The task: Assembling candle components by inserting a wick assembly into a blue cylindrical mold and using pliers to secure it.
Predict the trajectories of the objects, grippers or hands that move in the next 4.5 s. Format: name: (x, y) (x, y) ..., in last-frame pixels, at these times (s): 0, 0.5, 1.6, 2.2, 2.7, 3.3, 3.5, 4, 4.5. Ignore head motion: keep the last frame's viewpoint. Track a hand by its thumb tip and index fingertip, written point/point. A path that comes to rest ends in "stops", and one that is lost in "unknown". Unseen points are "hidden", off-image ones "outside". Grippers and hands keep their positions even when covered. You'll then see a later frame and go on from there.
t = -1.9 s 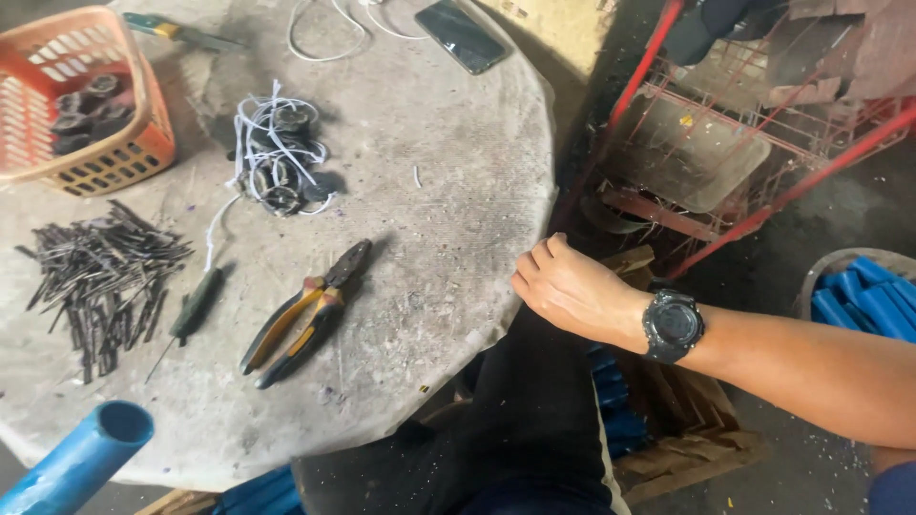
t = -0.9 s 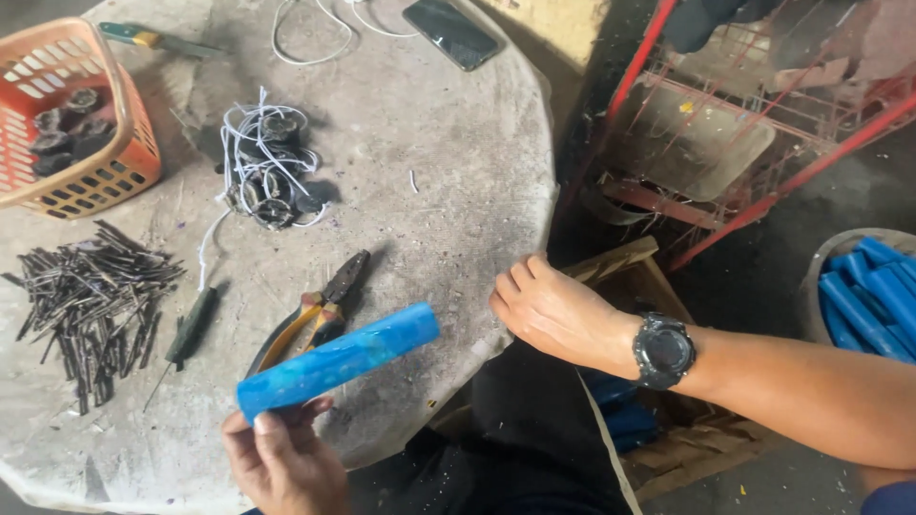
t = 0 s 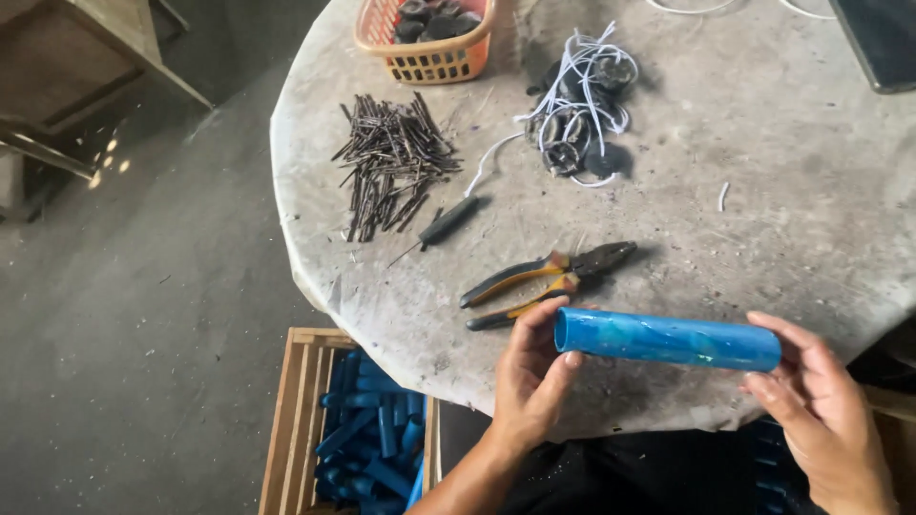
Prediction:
blue cylindrical mold: (667, 339) (765, 351) (692, 339) (675, 343) (677, 343) (673, 334) (674, 330) (675, 338) (667, 344)
left hand: (576, 357)/(563, 304) (616, 376)/(595, 314) (630, 358)/(614, 314) (639, 377)/(624, 336) (643, 374)/(626, 341) (631, 328)/(623, 318) (629, 326)/(621, 311) (630, 341)/(627, 323) (579, 232)/(586, 226)
right hand: (749, 378)/(754, 321) (785, 397)/(783, 333) (625, 382)/(666, 333) (616, 377)/(669, 322) (623, 376)/(670, 326) (619, 347)/(642, 324) (621, 342)/(639, 325) (625, 358)/(644, 331) (626, 371)/(661, 328)

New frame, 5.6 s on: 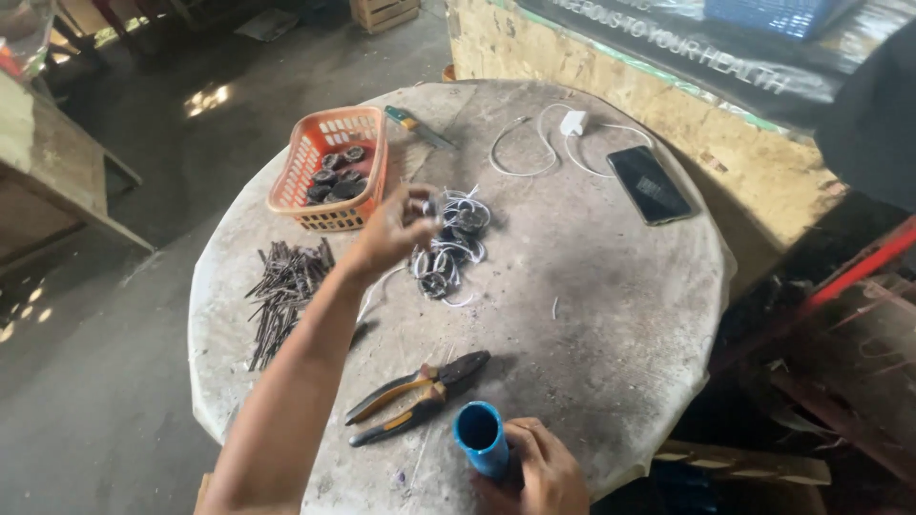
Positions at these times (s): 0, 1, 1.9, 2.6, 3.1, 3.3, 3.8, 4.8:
blue cylindrical mold: (482, 439) (444, 470) stops
black disc with white wick: (441, 229) (403, 305) (523, 351) (525, 353) (522, 323) (519, 258) (534, 277) (474, 414)
left hand: (442, 224)/(439, 196) (354, 325)/(407, 280) (474, 369)/(474, 363) (504, 396)/(488, 317) (484, 406)/(463, 300) (435, 403)/(407, 264) (448, 418)/(425, 285) (456, 468)/(465, 392)
right hand: (474, 463)/(497, 433) (568, 430)/(580, 422) (528, 378)/(521, 319) (524, 368)/(533, 312) (506, 377)/(494, 339) (503, 379)/(509, 374) (495, 409)/(501, 401) (485, 472)/(484, 365)

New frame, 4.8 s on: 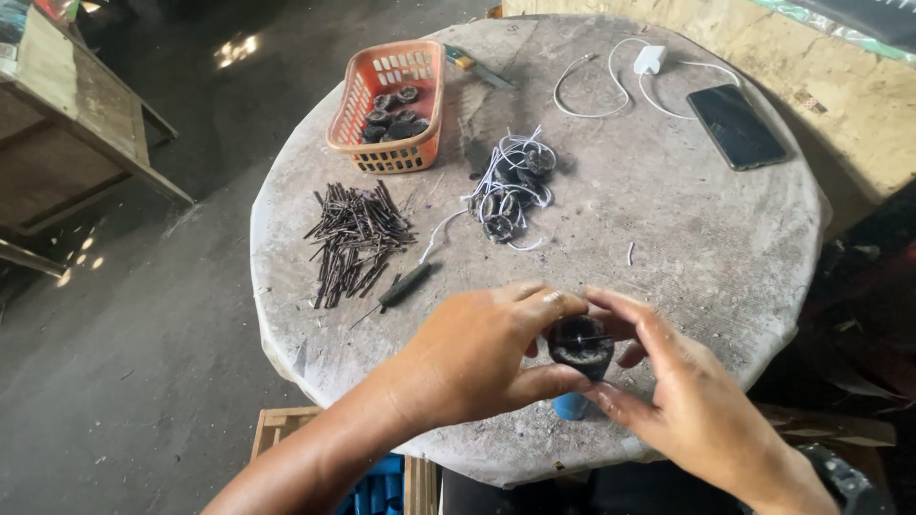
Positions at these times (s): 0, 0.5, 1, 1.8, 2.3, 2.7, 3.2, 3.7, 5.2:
blue cylindrical mold: (572, 401) (572, 401) (575, 394) (578, 384) (686, 306) (725, 316) (709, 324) (677, 359) hidden
black disc with white wick: (581, 345) (588, 351) (587, 351) (584, 345) (762, 242) (781, 254) (760, 257) hidden hidden
left hand: (590, 387)/(587, 316) (595, 393)/(583, 326) (586, 394)/(584, 312) (592, 362)/(592, 312) (510, 354)/(497, 311) (614, 382)/(620, 362) (629, 388)/(641, 374) (608, 353)/(606, 334) (341, 273)/(343, 278)
right hand: (593, 402)/(595, 295) (597, 397)/(604, 310) (604, 385)/(593, 331) (593, 383)/(596, 335) (759, 278)/(748, 253) (806, 276)/(756, 261) (782, 284)/(733, 265) (652, 335)/(613, 331) unknown

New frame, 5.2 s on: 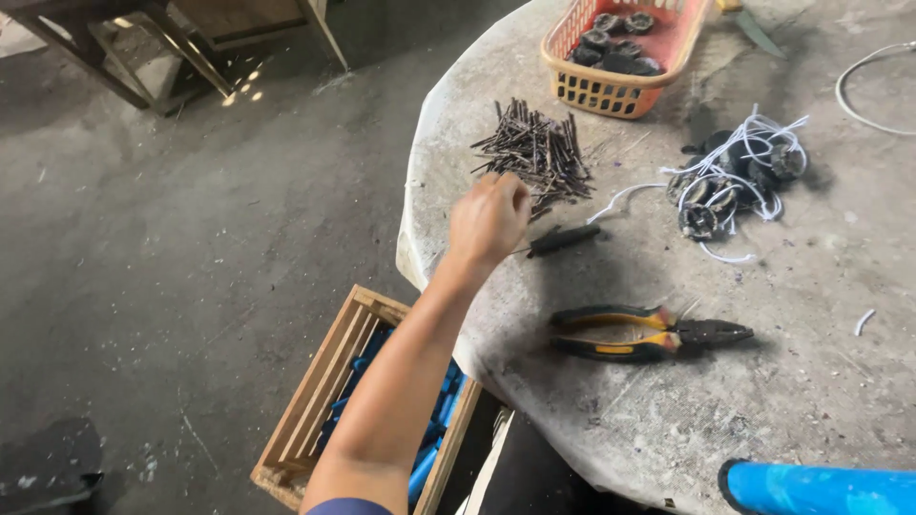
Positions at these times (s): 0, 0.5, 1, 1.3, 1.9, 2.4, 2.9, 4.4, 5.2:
blue cylindrical mold: hidden hidden (842, 476) (886, 483) (850, 494) (907, 497) (908, 505) outside outside
black disc with white wick: hidden hidden (746, 460) (790, 467) (808, 462) (825, 458) (837, 463) hidden hidden
thin metal rod: hidden hidden hidden (610, 280) outside outside outside outside outside
left hand: (522, 197)/(521, 203) (549, 174)/(538, 183) (594, 253)/(590, 245) (610, 258)/(600, 252) outside/(872, 495) outside outside outside (915, 496)/(826, 493)

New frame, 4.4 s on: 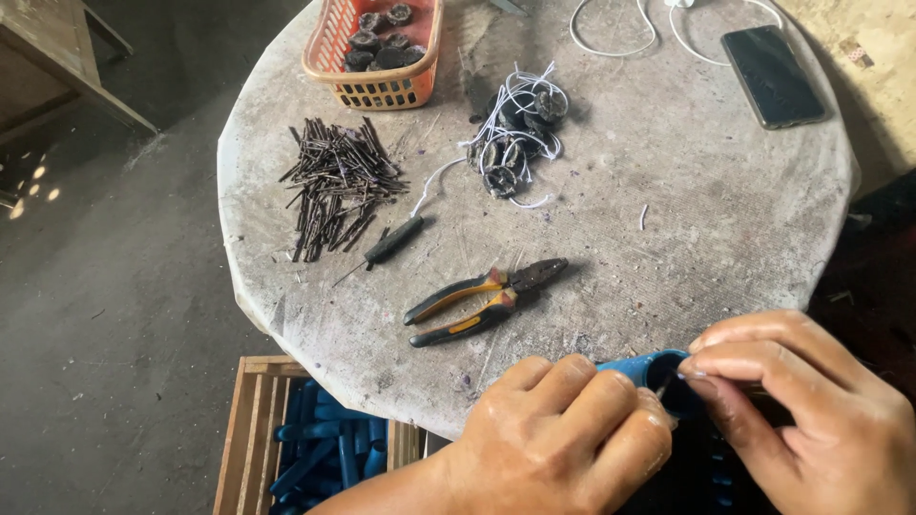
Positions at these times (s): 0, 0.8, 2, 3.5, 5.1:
blue cylindrical mold: (651, 378) (653, 367) (650, 356) (675, 386) (671, 366)
black disc with white wick: hidden hidden hidden (628, 396) (622, 370)
left hand: (654, 383)/(623, 435) (634, 384)/(599, 403) (650, 407)/(641, 443) (667, 438)/(651, 489) (678, 426)/(680, 461)
right hand: (696, 370)/(694, 374) (672, 366)/(672, 370) (648, 395)/(675, 359) (682, 426)/(710, 363) (678, 397)/(711, 339)

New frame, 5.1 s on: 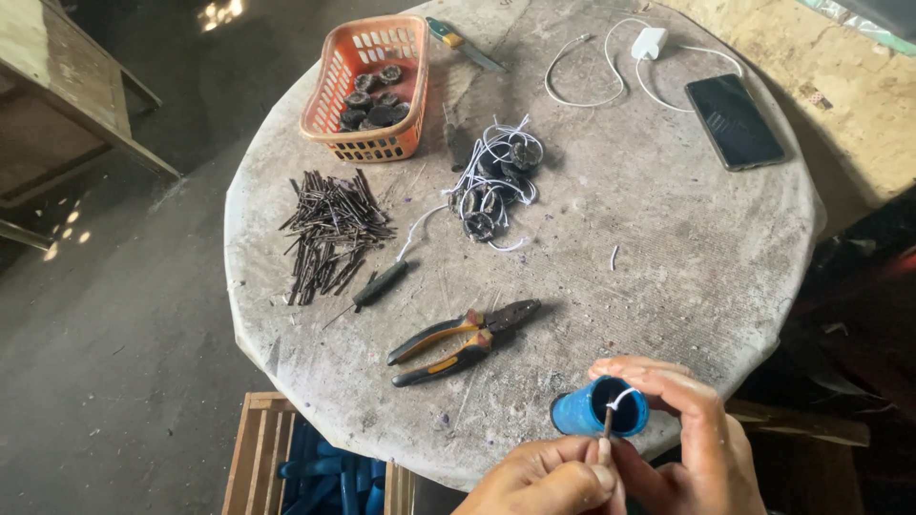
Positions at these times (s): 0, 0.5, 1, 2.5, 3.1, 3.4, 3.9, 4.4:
thin metal rod: (608, 425) (613, 421) (617, 417) (602, 420) (589, 425) (578, 429) (586, 425) (590, 441)
right hand: (605, 439)/(633, 384) (622, 440)/(646, 384) (611, 439)/(642, 371) (606, 464)/(608, 381) (562, 444)/(621, 402) (571, 437)/(618, 399) (562, 422)/(620, 404) (568, 420)/(622, 419)

